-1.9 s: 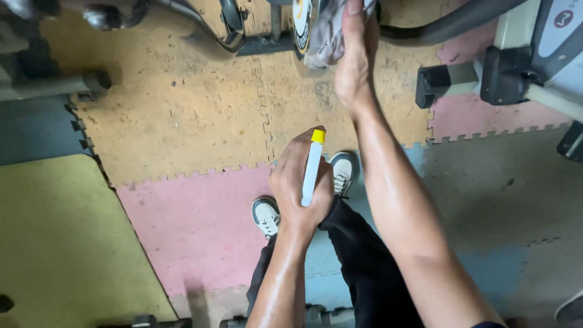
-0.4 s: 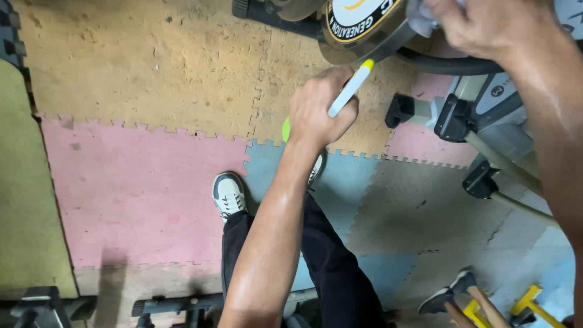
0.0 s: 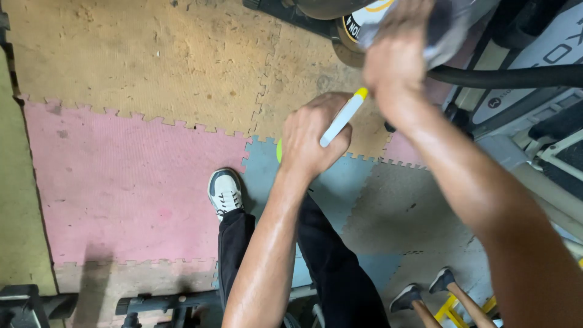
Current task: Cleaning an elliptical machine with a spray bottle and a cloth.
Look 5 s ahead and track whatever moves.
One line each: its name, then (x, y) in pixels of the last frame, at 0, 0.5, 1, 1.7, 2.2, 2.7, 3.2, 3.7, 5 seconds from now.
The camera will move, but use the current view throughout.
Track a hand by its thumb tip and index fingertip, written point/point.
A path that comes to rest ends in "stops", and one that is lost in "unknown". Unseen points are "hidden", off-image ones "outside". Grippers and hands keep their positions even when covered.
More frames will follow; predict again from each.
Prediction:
green spray bottle with white head and yellow nozzle: (334, 124) (319, 128) (306, 124) (310, 123) (302, 129) (325, 121) (331, 112) (314, 116) (300, 93)
light gray cloth: (437, 35) (420, 17) (370, 32) (395, 21) (358, 34) (441, 39) (353, 66) (401, 43) (333, 64)
left hand: (340, 127)/(353, 102) (324, 129)/(337, 102) (312, 124)/(319, 100) (317, 119)/(326, 97) (308, 130)/(314, 103) (332, 120)/(341, 98) (335, 116)/(341, 93) (319, 117)/(323, 96) (305, 97)/(306, 84)
right hand: (380, 42)/(398, 1) (425, 43)/(454, 27) (338, 50)/(349, 24) (393, 54)/(423, 12) (344, 66)/(343, 42) (434, 47)/(479, 21) (370, 53)/(359, 45) (366, 59)/(370, 36) (347, 57)/(349, 54)

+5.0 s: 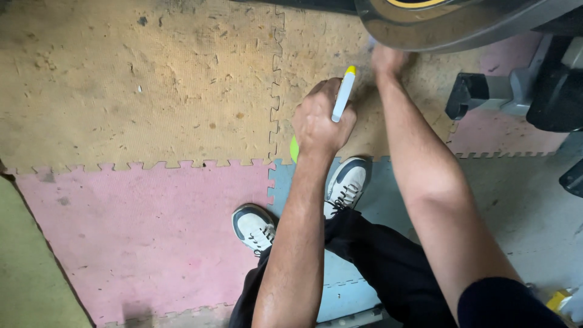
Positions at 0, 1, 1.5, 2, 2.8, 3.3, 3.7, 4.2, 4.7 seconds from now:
green spray bottle with white head and yellow nozzle: (335, 103) (310, 109) (293, 109) (265, 110) (278, 138) outside hidden hidden hidden
light gray cloth: (373, 43) (338, 19) (290, 6) outside (315, 18) (347, 186) outside hidden hidden
left hand: (344, 107)/(342, 86) (319, 110)/(315, 80) (301, 109)/(300, 80) (270, 108)/(267, 74) (288, 134)/(279, 97) outside unknown
right hand: (393, 27)/(397, 23) (346, 12)/outside (304, 28)/outside (285, 17)/outside (329, 43)/(313, 11) (354, 179)/(328, 152) outside unknown

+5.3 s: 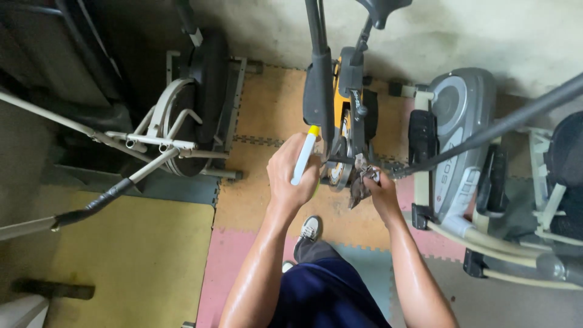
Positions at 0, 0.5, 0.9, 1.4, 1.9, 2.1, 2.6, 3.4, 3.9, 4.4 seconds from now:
green spray bottle with white head and yellow nozzle: (304, 159) (295, 118) (265, 72) (225, 36) (255, 78) (260, 91) (271, 114) (288, 153) (281, 161) (260, 162)
light gray cloth: (362, 180) (357, 123) (354, 55) outside (318, 127) (318, 111) (320, 114) (319, 156) (322, 144) (322, 158)
left hand: (312, 159)/(316, 142) (302, 117)/(308, 100) (272, 72)/(287, 43) (233, 36)/(251, 17) (260, 80)/(270, 75) (263, 94)/(274, 87) (273, 116)/(285, 105) (291, 158)/(298, 144) (285, 164)/(290, 155) (262, 166)/(273, 156)
right hand: (366, 179)/(363, 172) (360, 125)/(356, 115) (358, 65)/(368, 38) outside (311, 122)/(332, 111) (312, 112)/(334, 90) (310, 108)/(326, 102) (314, 149)/(323, 141) (317, 139)/(332, 129) (321, 153)/(330, 150)

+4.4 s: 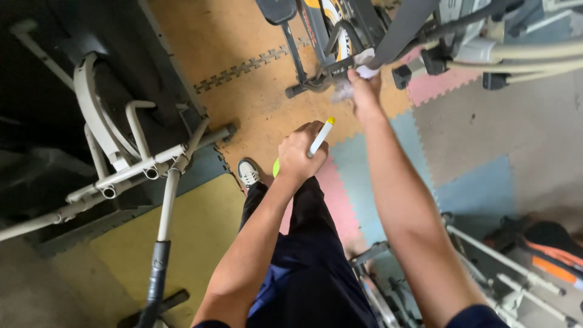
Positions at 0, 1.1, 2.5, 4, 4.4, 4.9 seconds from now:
green spray bottle with white head and yellow nozzle: (314, 142) (297, 122) (293, 129) (303, 138) (317, 131) (296, 41)
light gray cloth: (355, 77) (344, 73) (334, 92) (334, 157) (350, 145) (326, 69)
left hand: (322, 147)/(325, 125) (300, 121)/(299, 106) (293, 128)/(295, 119) (309, 142)/(314, 124) (321, 138)/(336, 111) (301, 49)/(312, 31)
right hand: (351, 70)/(360, 59) (318, 78)/(332, 56) (321, 93)/(315, 82) (334, 167)/(331, 138) (347, 157)/(353, 126) (324, 83)/(321, 45)

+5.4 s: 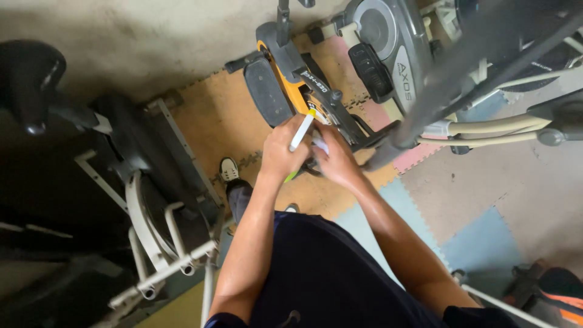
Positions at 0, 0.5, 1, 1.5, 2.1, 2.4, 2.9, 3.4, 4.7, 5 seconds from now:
green spray bottle with white head and yellow nozzle: (300, 135) (226, 42) outside outside outside outside outside outside outside outside
light gray cloth: (320, 144) (282, 59) (279, 48) outside outside outside outside outside outside outside
left hand: (305, 136)/(311, 123) (228, 46)/(239, 30) outside outside outside outside outside outside outside outside
right hand: (317, 146)/(316, 121) (280, 66)/(288, 40) (274, 53)/(282, 34) outside outside outside outside outside outside outside

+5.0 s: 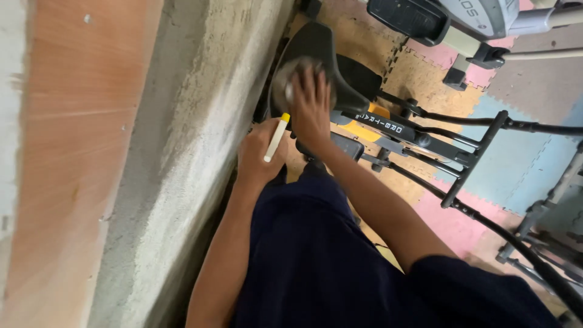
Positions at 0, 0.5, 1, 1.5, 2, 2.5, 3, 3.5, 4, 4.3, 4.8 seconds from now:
green spray bottle with white head and yellow nozzle: (276, 138) (268, 142) (294, 140) (395, 148) (440, 171) (421, 163) (400, 157) (385, 160) (398, 177) (406, 187) (383, 163)
light gray cloth: (301, 84) (323, 38) (343, 73) (404, 150) (442, 188) (455, 152) (454, 150) (439, 167) (453, 182) (443, 206) (382, 168)
left hand: (283, 134)/(283, 123) (274, 142)/(279, 125) (301, 142)/(308, 126) (398, 154)/(410, 138) (443, 177)/(448, 170) (424, 167)/(431, 156) (402, 159)/(410, 150) (387, 163)/(396, 156) (400, 179)/(406, 176) (407, 189)/(417, 182) (386, 163)/(389, 159)
right hand: (296, 97)/(305, 74) (324, 49)/(337, 36) (348, 73)/(347, 84) (401, 156)/(405, 149) (442, 191)/(447, 186) (442, 156)/(461, 144) (443, 162)/(457, 148) (430, 176)/(434, 159) (437, 179)/(442, 167) (428, 207)/(435, 196) (379, 178)/(388, 171)

